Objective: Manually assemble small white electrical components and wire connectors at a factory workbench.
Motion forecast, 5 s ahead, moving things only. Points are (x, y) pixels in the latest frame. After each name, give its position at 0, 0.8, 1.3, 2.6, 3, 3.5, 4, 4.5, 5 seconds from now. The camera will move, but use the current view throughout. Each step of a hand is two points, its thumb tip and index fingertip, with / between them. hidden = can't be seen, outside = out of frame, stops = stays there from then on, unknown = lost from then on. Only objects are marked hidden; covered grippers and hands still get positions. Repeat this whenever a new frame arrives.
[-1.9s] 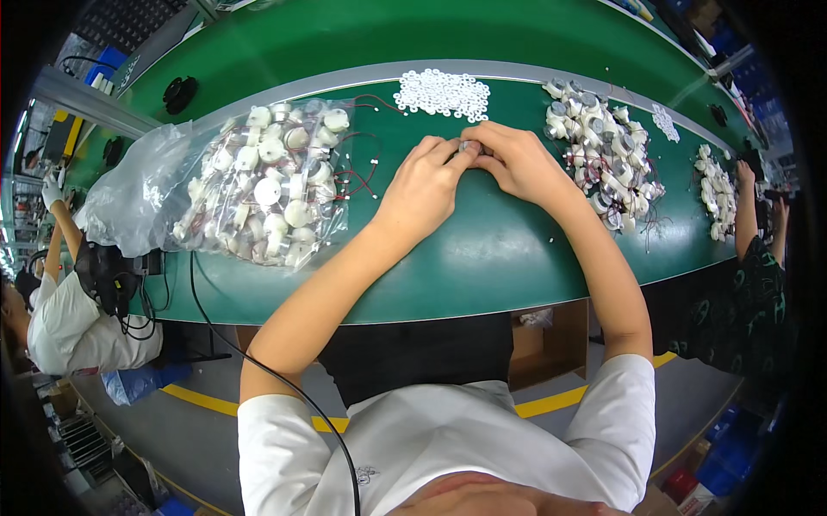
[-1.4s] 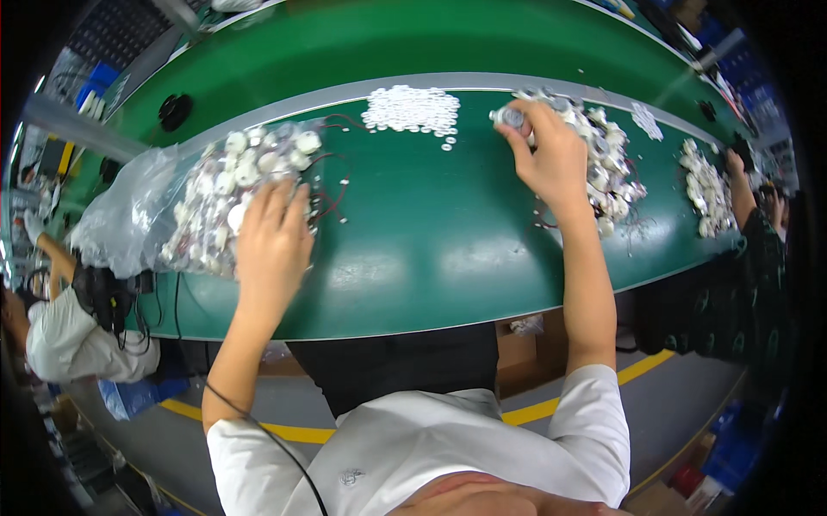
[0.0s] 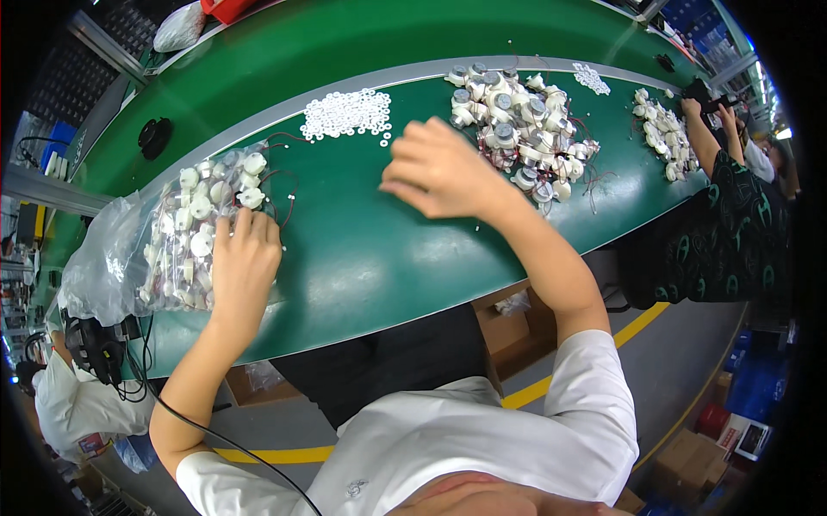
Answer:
white wired component with grey cap: hidden (405, 117) (420, 153) (408, 139) (409, 141) (403, 145) (403, 142) (406, 145) (517, 96)
left hand: (259, 250)/(260, 225) (383, 148)/(362, 94) (389, 160)/(388, 135) (388, 162)/(385, 120) (393, 164)/(393, 121) (383, 173)/(400, 134) (380, 169)/(401, 136) (370, 182)/(390, 146) (259, 254)/(262, 226)
right hand: (390, 191)/(396, 181) (418, 107)/(390, 115) (410, 159)/(426, 144) (413, 140)/(412, 131) (410, 142)/(416, 134) (401, 146)/(406, 132) (398, 150)/(398, 135) (397, 155)/(394, 137) (507, 98)/(514, 86)

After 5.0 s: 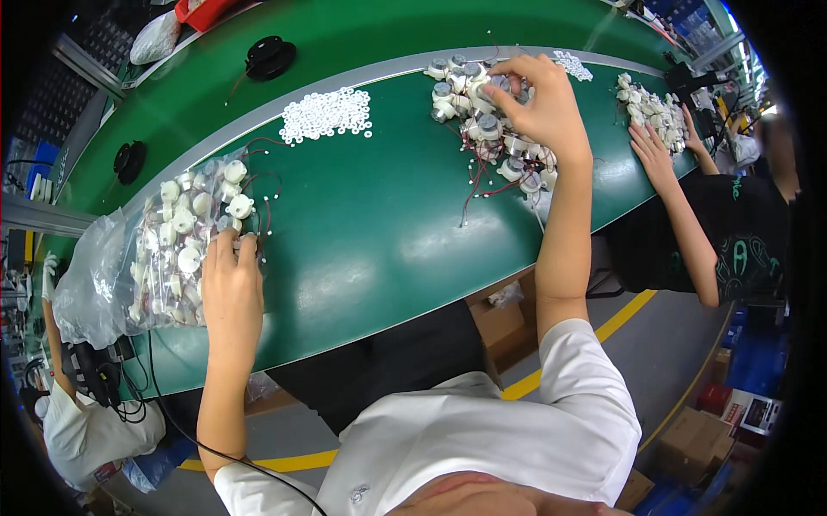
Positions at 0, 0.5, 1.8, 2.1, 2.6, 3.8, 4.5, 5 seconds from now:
white wired component with grey cap: (243, 244) (261, 246) (396, 134) (397, 134) (392, 136) (391, 139) (494, 115) hidden
white wired component with grey cap: (240, 206) (240, 206) (240, 206) (240, 206) (240, 206) (240, 206) (259, 192) (306, 182)
left hand: (246, 263)/(246, 235) (259, 260)/(259, 232) (369, 152)/(368, 123) (377, 150)/(371, 124) (373, 158)/(366, 117) (367, 170)/(385, 134) (275, 181)/(263, 152) (334, 178)/(316, 151)
right hand: (489, 88)/(496, 76) (467, 86)/(470, 70) (392, 126)/(388, 125) (397, 131)/(396, 126) (387, 131)/(400, 133) (387, 149)/(384, 132) (485, 120)/(491, 104) (406, 137)/(410, 103)

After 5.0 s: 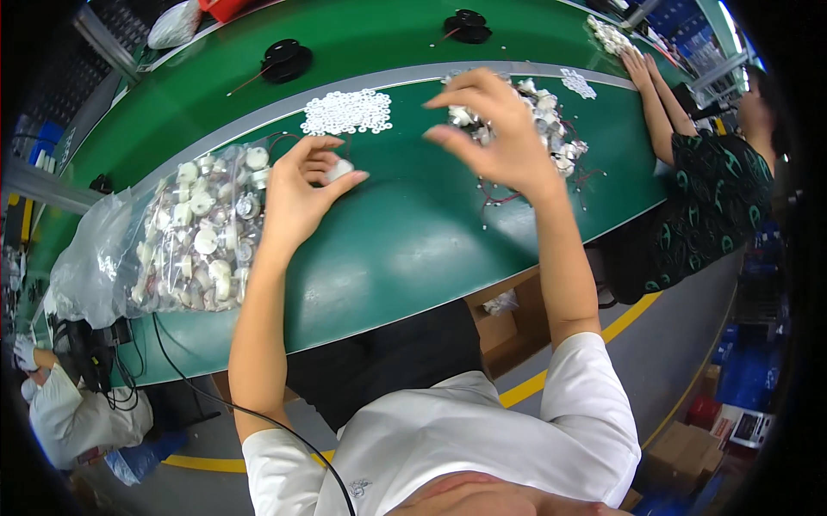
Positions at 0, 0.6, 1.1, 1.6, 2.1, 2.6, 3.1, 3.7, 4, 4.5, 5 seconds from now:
white wired component with grey cap: (339, 170) (393, 143) (381, 150) (384, 142) (379, 151) (378, 144) (370, 148) (370, 148) (373, 149) (372, 148) (455, 120)
white wired component with grey cap: hidden hidden (265, 176) (265, 176) (265, 176) (265, 176) (265, 176) (265, 176) (265, 176) (265, 176) (309, 172)
small white ring washer: hidden hidden hidden (357, 167) (367, 152) (367, 157) hidden hidden hidden hidden hidden
left hand: (355, 174)/(339, 146) (321, 160)/(309, 119) (340, 160)/(332, 129) (355, 172)/(354, 135) (359, 152)/(358, 123) (364, 163)/(355, 124) (371, 176)/(360, 126) (354, 179)/(373, 148) (352, 179)/(367, 150) (357, 180)/(368, 152) (283, 181)/(271, 147)
right hand: (431, 139)/(437, 108) (391, 116)/(379, 138) (382, 151)/(378, 143) (385, 151)/(391, 137) (381, 151)/(385, 141) (379, 143)/(381, 137) (369, 149)/(378, 140) (374, 163)/(375, 149) (373, 162)/(368, 145) (371, 162)/(366, 145) (444, 123)/(446, 95)

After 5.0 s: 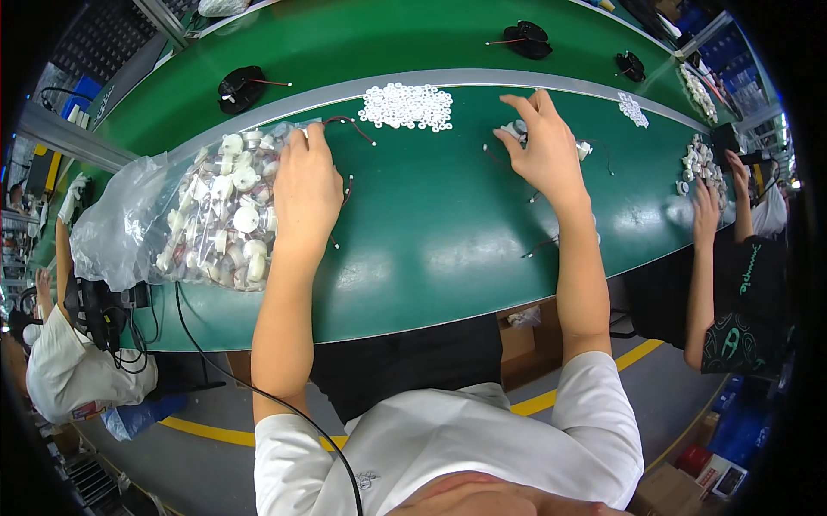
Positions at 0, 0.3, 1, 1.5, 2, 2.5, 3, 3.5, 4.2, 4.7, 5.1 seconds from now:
white wired component with grey cap: (363, 162) (395, 164) (429, 155) (456, 154) (451, 146) (440, 146) (437, 146) (437, 147) (493, 127) hidden hidden
white wired component with grey cap: (310, 138) (310, 138) (310, 138) (310, 138) (310, 138) (310, 138) (310, 138) (310, 138) hidden hidden (404, 176)
left hand: (332, 166)/(323, 130) (405, 178)/(388, 134) (424, 143)/(401, 115) (413, 155)/(424, 112) (416, 159)/(426, 120) (416, 173)/(426, 125) (418, 174)/(430, 132) (410, 176)/(434, 143) (324, 156)/(318, 115) (339, 149)/(333, 119) (411, 167)/(402, 140)
right hand: (503, 132)/(508, 104) (416, 181)/(423, 125) (437, 166)/(423, 141) (443, 158)/(455, 141) (444, 151)/(453, 141) (435, 143)/(445, 144) (433, 147)/(438, 137) (432, 158)/(434, 143) (480, 133)/(485, 101) (401, 201)/(394, 164) (407, 200)/(400, 161)

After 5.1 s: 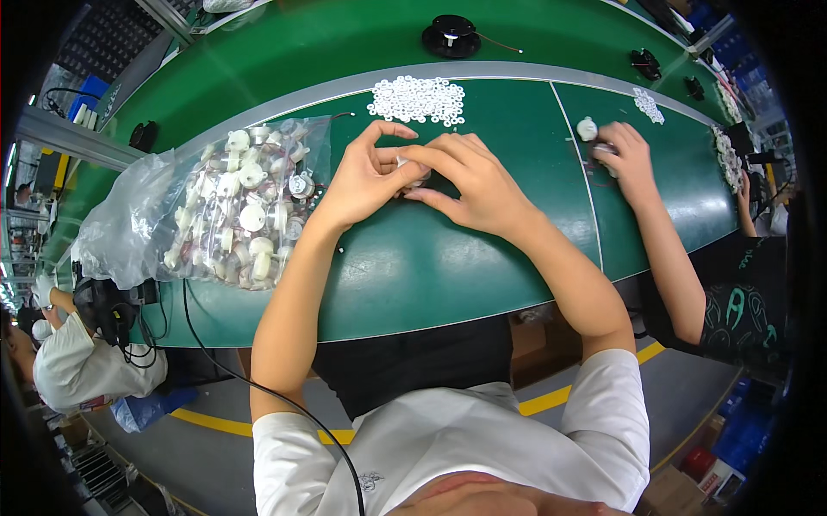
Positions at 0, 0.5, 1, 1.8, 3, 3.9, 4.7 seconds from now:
white wired component with grey cap: (412, 173) (474, 136) (470, 136) (446, 131) (450, 145) (443, 143) (439, 140)
left hand: (421, 162)/(411, 134) (411, 153)/(421, 112) (428, 152)/(431, 121) (433, 157)/(430, 109) (429, 170)/(439, 119) (428, 168)/(444, 130) (419, 175)/(441, 144)
right hand: (416, 196)/(408, 157) (457, 141)/(474, 127) (464, 140)/(471, 128) (447, 128)/(446, 124) (444, 140)/(453, 139) (446, 141)/(440, 133) (442, 151)/(437, 136)

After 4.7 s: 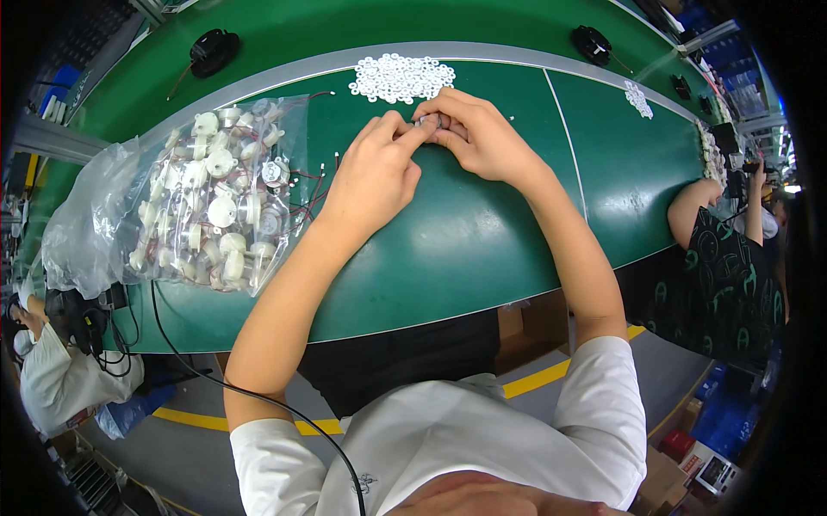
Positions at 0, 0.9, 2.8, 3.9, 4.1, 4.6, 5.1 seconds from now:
white wired component with grey cap: (429, 124) (494, 100) stops
white wired component with grey cap: hidden hidden (377, 197) (414, 182) (419, 189) (393, 201) (543, 90)
clear plastic bag of components: (189, 201) (189, 201) (203, 202) stops
left hand: (405, 161)/(431, 129) (255, 192)/(234, 145) (81, 137)/(90, 150) (368, 209)/(386, 157) (356, 212)/(375, 156) (366, 198)/(369, 184) (448, 202)/(456, 144)
right hand: (431, 136)/(425, 120) (489, 105)/(494, 90) (428, 144)/(438, 128) (417, 206)/(410, 179) (427, 188)/(427, 169) (392, 227)/(388, 189) (572, 78)/(513, 71)

